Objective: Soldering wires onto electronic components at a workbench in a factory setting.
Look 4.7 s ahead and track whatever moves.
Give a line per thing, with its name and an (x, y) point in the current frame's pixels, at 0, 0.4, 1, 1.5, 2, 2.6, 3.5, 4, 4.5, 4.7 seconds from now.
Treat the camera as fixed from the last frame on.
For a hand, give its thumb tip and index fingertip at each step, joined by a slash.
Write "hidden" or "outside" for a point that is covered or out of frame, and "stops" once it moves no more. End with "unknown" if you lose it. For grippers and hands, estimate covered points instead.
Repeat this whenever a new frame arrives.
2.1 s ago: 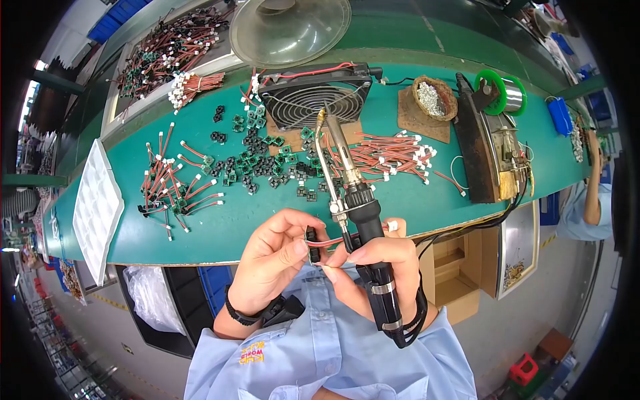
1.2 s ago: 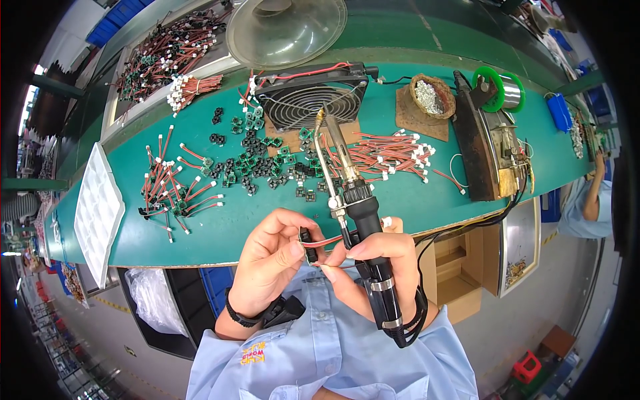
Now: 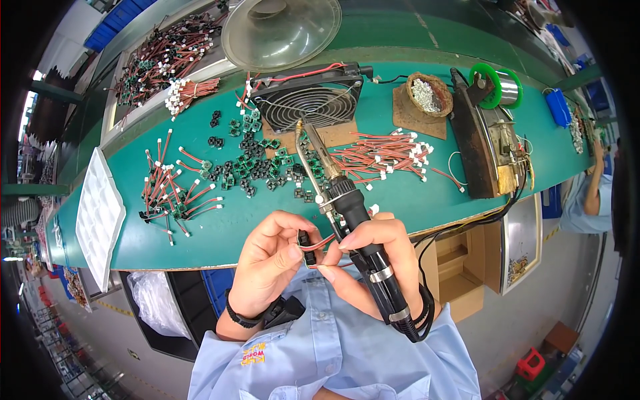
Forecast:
black soldering iron: (353, 213) (352, 212) (365, 207) (378, 250) (363, 283) (363, 283) (362, 286) (366, 290) (424, 280) (441, 262)
small green circuit board: (307, 248) (307, 249) (305, 255) (272, 221) (274, 219) (272, 220) (271, 223) (273, 225) (264, 223) (255, 222)
red wire with white connector: (341, 265) (340, 264) (345, 258) (309, 207) (310, 201) (309, 202) (312, 203) (316, 203) (316, 209) (303, 207)
left hand: (292, 251)/(307, 225) (294, 252)/(306, 227) (300, 255)/(300, 245) (275, 224)/(268, 223) (277, 226)/(265, 223) (277, 227)/(264, 225) (277, 229)/(265, 225) (279, 233)/(267, 232) (259, 225)/(260, 224) (245, 223)/(249, 218)
right hand: (324, 270)/(348, 242) (324, 267)/(347, 241) (328, 267)/(354, 232) (361, 300)/(392, 254) (357, 307)/(359, 289) (359, 306)/(360, 288) (355, 319)/(369, 290) (359, 315)/(365, 298) (401, 323)/(433, 286) (420, 305)/(454, 260)

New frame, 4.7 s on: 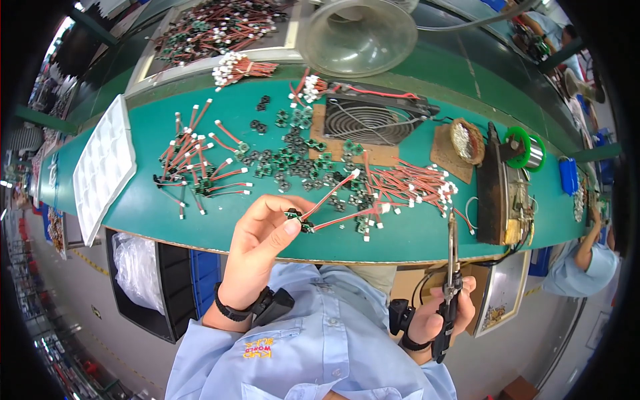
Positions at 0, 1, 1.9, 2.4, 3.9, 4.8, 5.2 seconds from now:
black soldering iron: (451, 292) (448, 256) (444, 238) (440, 233) (443, 238) (440, 236) (438, 235)
bunch of wired circuit boards: (182, 156) (178, 164) (190, 147) (177, 126) hidden hidden hidden
small bunch of wired circuit boards: (217, 180) (217, 180) (217, 180) (217, 180) (217, 180) (160, 123) outside
left hand: (290, 218)/(292, 214) (221, 187)/(189, 134) (202, 168)/(199, 127) (174, 144)/(178, 130) (181, 176)/(179, 155) (157, 139)/(160, 120) outside
right hand: (426, 327)/(462, 292) (437, 267)/(454, 244) (433, 242)/(450, 226) (427, 236)/(440, 221) (433, 242)/(450, 227) (430, 239)/(445, 225) (424, 237)/(437, 225)

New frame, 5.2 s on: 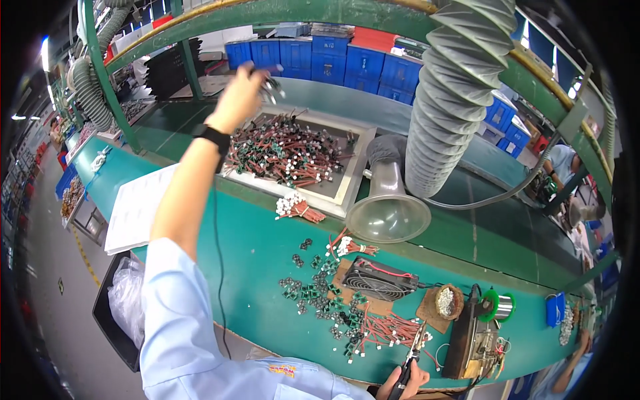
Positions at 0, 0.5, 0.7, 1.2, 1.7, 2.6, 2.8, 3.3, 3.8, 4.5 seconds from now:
black soldering iron: (409, 366) (415, 365) (416, 361) (414, 367) (412, 366) (401, 384) (402, 390) (399, 381) (372, 359) (407, 357)
small bunch of wired circuit boards: (270, 87) (286, 152) hidden hidden hidden hidden hidden hidden hidden hidden
left hand: (253, 97)/(260, 79) (287, 168)/(292, 143) (287, 150)/(293, 130) (281, 140)/(282, 124) (267, 208)/(268, 189) (352, 337)/(371, 312) (331, 340)/(346, 316) (353, 333)/(359, 317) (340, 336)/(352, 326) (308, 262)/(311, 239)
right hand: (397, 366)/(409, 359) (401, 368)/(416, 362) (403, 367)/(420, 361) (401, 369)/(417, 363) (400, 367)/(416, 361) (384, 384)/(402, 382) (385, 393)/(402, 390) (380, 383)/(398, 380) (350, 363)/(363, 361) (389, 358)/(400, 359)

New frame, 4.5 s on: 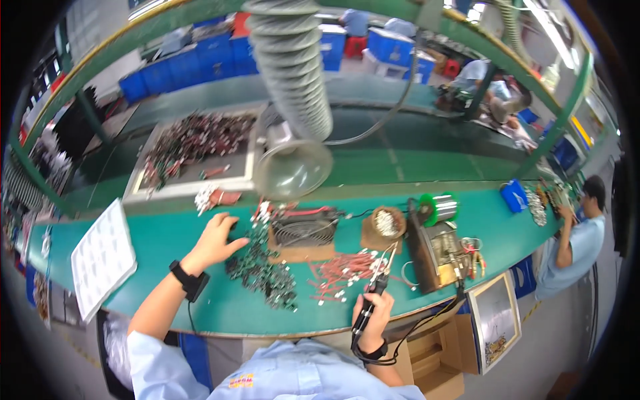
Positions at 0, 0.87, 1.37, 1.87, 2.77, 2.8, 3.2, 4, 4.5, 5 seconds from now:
black soldering iron: (376, 290) (380, 294) (383, 294) (384, 292) (372, 295) (372, 295) (361, 312) (297, 326) (323, 324) (324, 316)
pile of small green and black circuit boards: (260, 268) (267, 274) (264, 278) (266, 280) (250, 278) stops
red wire with white connector: hidden hidden hidden hidden (324, 297) (324, 297) (340, 328) (281, 337) (304, 342) (306, 338)
left hand: (243, 241)/(236, 219) (241, 266)/(244, 256) (260, 260)/(261, 245) (264, 265)/(268, 249) (307, 303)/(309, 293) (309, 302)/(309, 294) (326, 332)/(327, 327) (274, 342)/(276, 340) (297, 350)/(297, 340) (296, 339)/(296, 338)
right hand: (360, 298)/(368, 294) (364, 299)/(371, 296) (366, 300)/(375, 296) (366, 297)/(375, 294) (352, 308)/(363, 299) (351, 310)/(362, 300) (347, 329)/(356, 321) (293, 346)/(284, 339) (307, 345)/(316, 338) (311, 340)/(321, 327)

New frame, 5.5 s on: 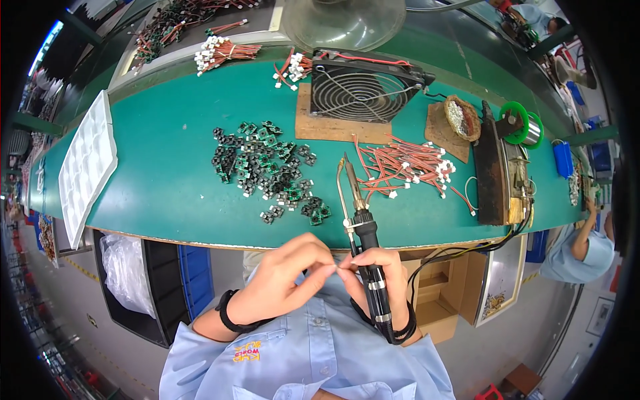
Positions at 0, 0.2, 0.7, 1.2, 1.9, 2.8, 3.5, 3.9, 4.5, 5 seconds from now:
black soldering iron: (367, 235) (364, 244) (394, 237) (382, 226) (360, 230) (361, 231) (363, 229) (362, 230) (367, 228) (418, 256)
red wire with white connector: (340, 268) (339, 276) (379, 269) (348, 266) (339, 276) (342, 278) (344, 277) (346, 278) (351, 277) (347, 223)
small green circuit board: (272, 214) (272, 214) (264, 210) (329, 264) (319, 270) (323, 270) (325, 271) (329, 273) (330, 274) (317, 240)
left hand: (330, 269)/(329, 266) (324, 278)/(323, 271) (271, 218)/(260, 210) (318, 256)/(326, 243) (305, 260)/(322, 254) (311, 264)/(324, 254) (313, 265)/(325, 254) (316, 267)/(330, 256) (319, 269)/(324, 258) (311, 233)/(302, 230)
right hand: (340, 270)/(360, 257) (342, 277)/(361, 267) (362, 269)/(385, 258) (345, 270)/(377, 251) (326, 278)/(352, 260) (328, 277)/(355, 258) (330, 280)/(357, 256) (334, 280)/(359, 258) (341, 278)/(362, 258) (376, 294)/(421, 258)

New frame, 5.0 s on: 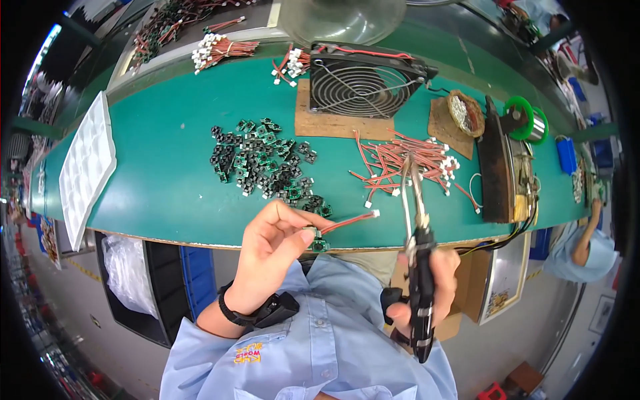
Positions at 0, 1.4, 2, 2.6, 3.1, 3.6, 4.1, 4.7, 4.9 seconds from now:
black soldering iron: (422, 256) (367, 295) (367, 298) (388, 303) (372, 299) (369, 300) (404, 292) (475, 204) (462, 208)
red wire with white connector: (348, 222) (346, 208) (349, 209) (354, 219) (353, 216) (349, 209) (349, 216) (275, 201) (273, 197)
small green circuit board: (317, 240) (312, 228) (314, 228) (320, 239) (317, 231) (316, 230) (318, 239) (244, 228) (244, 225)
left hand: (311, 232)/(302, 229) (314, 229)/(302, 225) (315, 229)/(303, 225) (312, 228)/(302, 227) (317, 231)/(305, 229) (317, 232)/(304, 228) (308, 230)/(299, 228) (233, 224)/(230, 224) (231, 220)/(228, 220)
right hand: (379, 295)/(424, 258) (354, 317)/(364, 301) (355, 319)/(363, 306) (370, 327)/(391, 305) (358, 324)/(369, 307) (355, 322)/(363, 309) (382, 316)/(406, 294) (459, 194)/(481, 176) (435, 214)/(451, 200)

